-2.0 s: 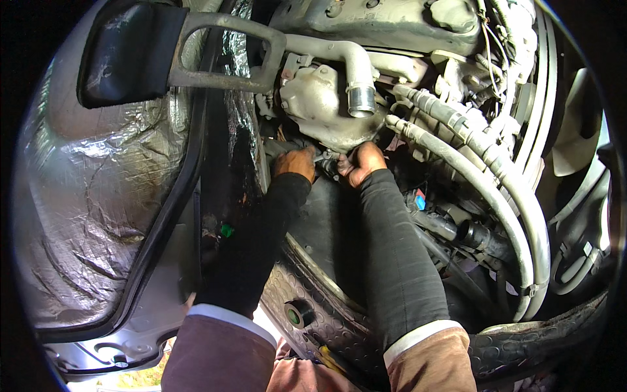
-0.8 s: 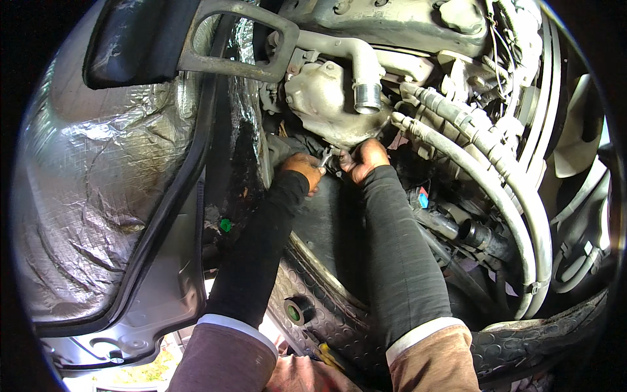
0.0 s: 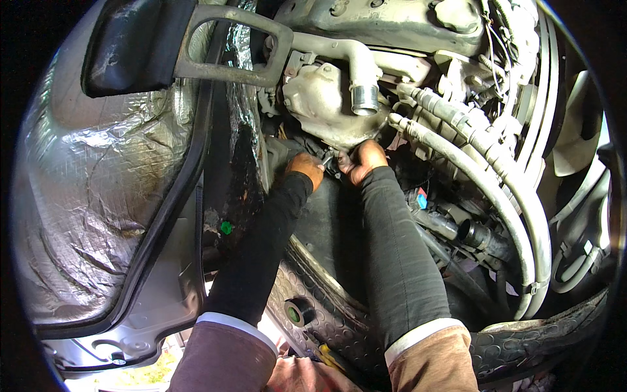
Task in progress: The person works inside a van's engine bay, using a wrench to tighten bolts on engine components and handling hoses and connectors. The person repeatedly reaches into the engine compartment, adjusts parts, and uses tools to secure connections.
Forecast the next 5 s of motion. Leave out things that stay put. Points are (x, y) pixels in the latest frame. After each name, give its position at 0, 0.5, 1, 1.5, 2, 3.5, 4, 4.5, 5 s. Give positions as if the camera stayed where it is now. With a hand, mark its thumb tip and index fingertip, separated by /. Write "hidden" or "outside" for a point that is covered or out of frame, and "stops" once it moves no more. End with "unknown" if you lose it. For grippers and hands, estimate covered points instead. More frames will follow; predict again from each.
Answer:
small silver wrench: (325, 161) (330, 158) (330, 146) (335, 157) (334, 156) (334, 158) (342, 155) stops
left hand: (325, 165)/(321, 165) (327, 167)/(322, 166) (317, 150)/(317, 142) (333, 174)/(328, 170) (338, 171)/(330, 167) (330, 172)/(325, 170) (344, 167)/(333, 170) (345, 162)/(334, 171) (332, 169)/(325, 160)

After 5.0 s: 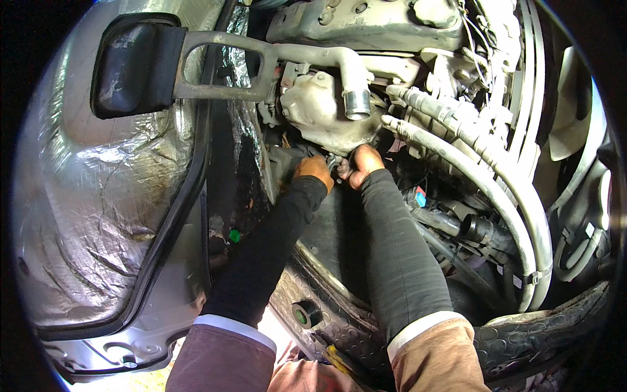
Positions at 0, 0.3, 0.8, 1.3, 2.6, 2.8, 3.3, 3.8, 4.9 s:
small silver wrench: (331, 162) (325, 163) (318, 160) (329, 166) (330, 161) (324, 162) (336, 143) (397, 351) outside
left hand: (327, 177)/(320, 169) (316, 169)/(315, 167) (308, 160)/(310, 154) (325, 181)/(320, 177) (327, 176)/(320, 166) (320, 176)/(315, 171) (333, 159)/(328, 159) (391, 348)/(401, 336) outside
right hand: (353, 146)/(346, 145) (351, 147)/(344, 145) (349, 147)/(341, 146) (353, 145)/(345, 144) (354, 145)/(346, 145) (350, 144)/(342, 145) (371, 155)/(367, 156) (438, 371)/(433, 355) outside

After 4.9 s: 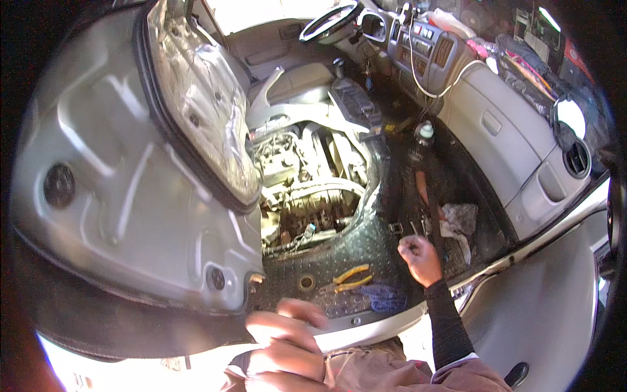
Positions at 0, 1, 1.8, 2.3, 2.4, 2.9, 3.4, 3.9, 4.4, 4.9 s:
roll of black electrical tape: (307, 282) hidden hidden hidden hidden hidden (319, 254) (319, 224) (301, 181) (303, 190)
left hand: outside outside outside (331, 331)/(331, 319) (320, 306)/(313, 294) (311, 288)/(300, 272) (319, 255)/(312, 242) (316, 218)/(315, 215) (305, 182)/(298, 173) (308, 194)/(302, 179)
right hand: (402, 248)/(404, 245) (421, 276)/(421, 273) (377, 264)/(378, 261) (322, 289)/(319, 270) (317, 294)/(313, 271) (319, 298)/(314, 274) (325, 267)/(323, 249) (326, 234)/(324, 223) (308, 193)/(305, 184) (313, 190)/(312, 183)

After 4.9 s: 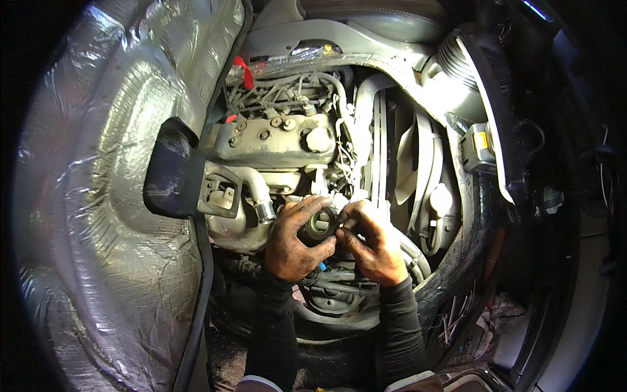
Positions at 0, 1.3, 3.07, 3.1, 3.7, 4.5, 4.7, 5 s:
roll of black electrical tape: (321, 223) (315, 240) (354, 213) (363, 205) (387, 196) stops
left hand: (329, 240)/(326, 202) (322, 259)/(325, 218) (323, 205)/(326, 194) (321, 191)/(322, 184) (325, 154)/(328, 153) (321, 136)/(326, 149) (324, 141)/(328, 144) (327, 150)/(319, 142)
right hand: (340, 234)/(342, 218) (332, 251)/(340, 236) (360, 226)/(365, 204) (369, 221)/(375, 200) (389, 208)/(399, 190) (385, 206)/(394, 189) stops

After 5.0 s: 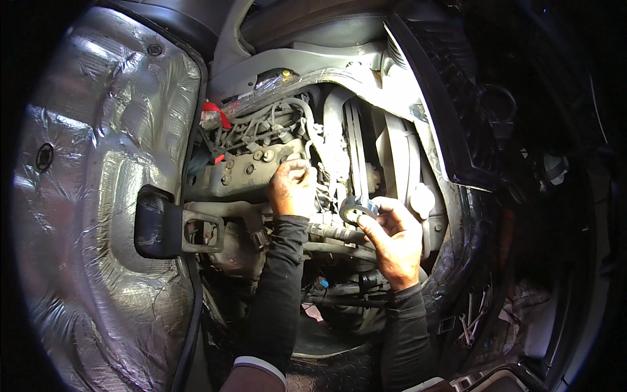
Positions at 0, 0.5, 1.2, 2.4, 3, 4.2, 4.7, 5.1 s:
roll of black electrical tape: (359, 212) (355, 212) (356, 212) (355, 213) (356, 213) (345, 210) stops
left hand: (311, 172)/(303, 166) (305, 168)/(304, 165) (311, 167)/(312, 161) (305, 172)/(298, 162) (306, 173)/(308, 166) (299, 163)/(304, 167) (295, 166)/(300, 173) (313, 161)/(314, 164)
right hand: (359, 219)/(368, 203) (356, 219)/(365, 205) (357, 222)/(366, 206) (356, 221)/(365, 207) (355, 221)/(365, 209) (350, 222)/(357, 207) (345, 225)/(354, 213) (350, 220)/(357, 206)

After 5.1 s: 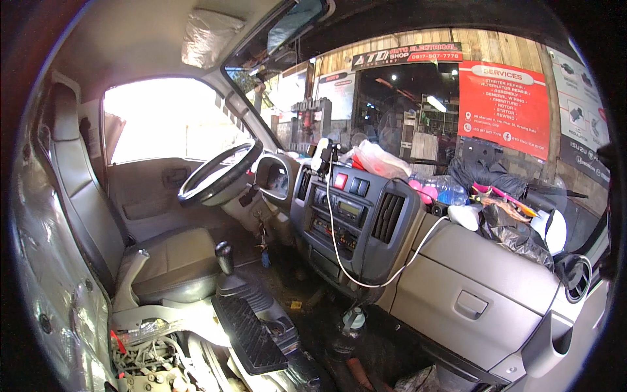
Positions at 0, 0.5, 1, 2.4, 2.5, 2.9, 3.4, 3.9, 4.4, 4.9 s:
left hand: (191, 380)/(192, 382) (187, 377)/(190, 379) (169, 374)/(173, 377) unknown

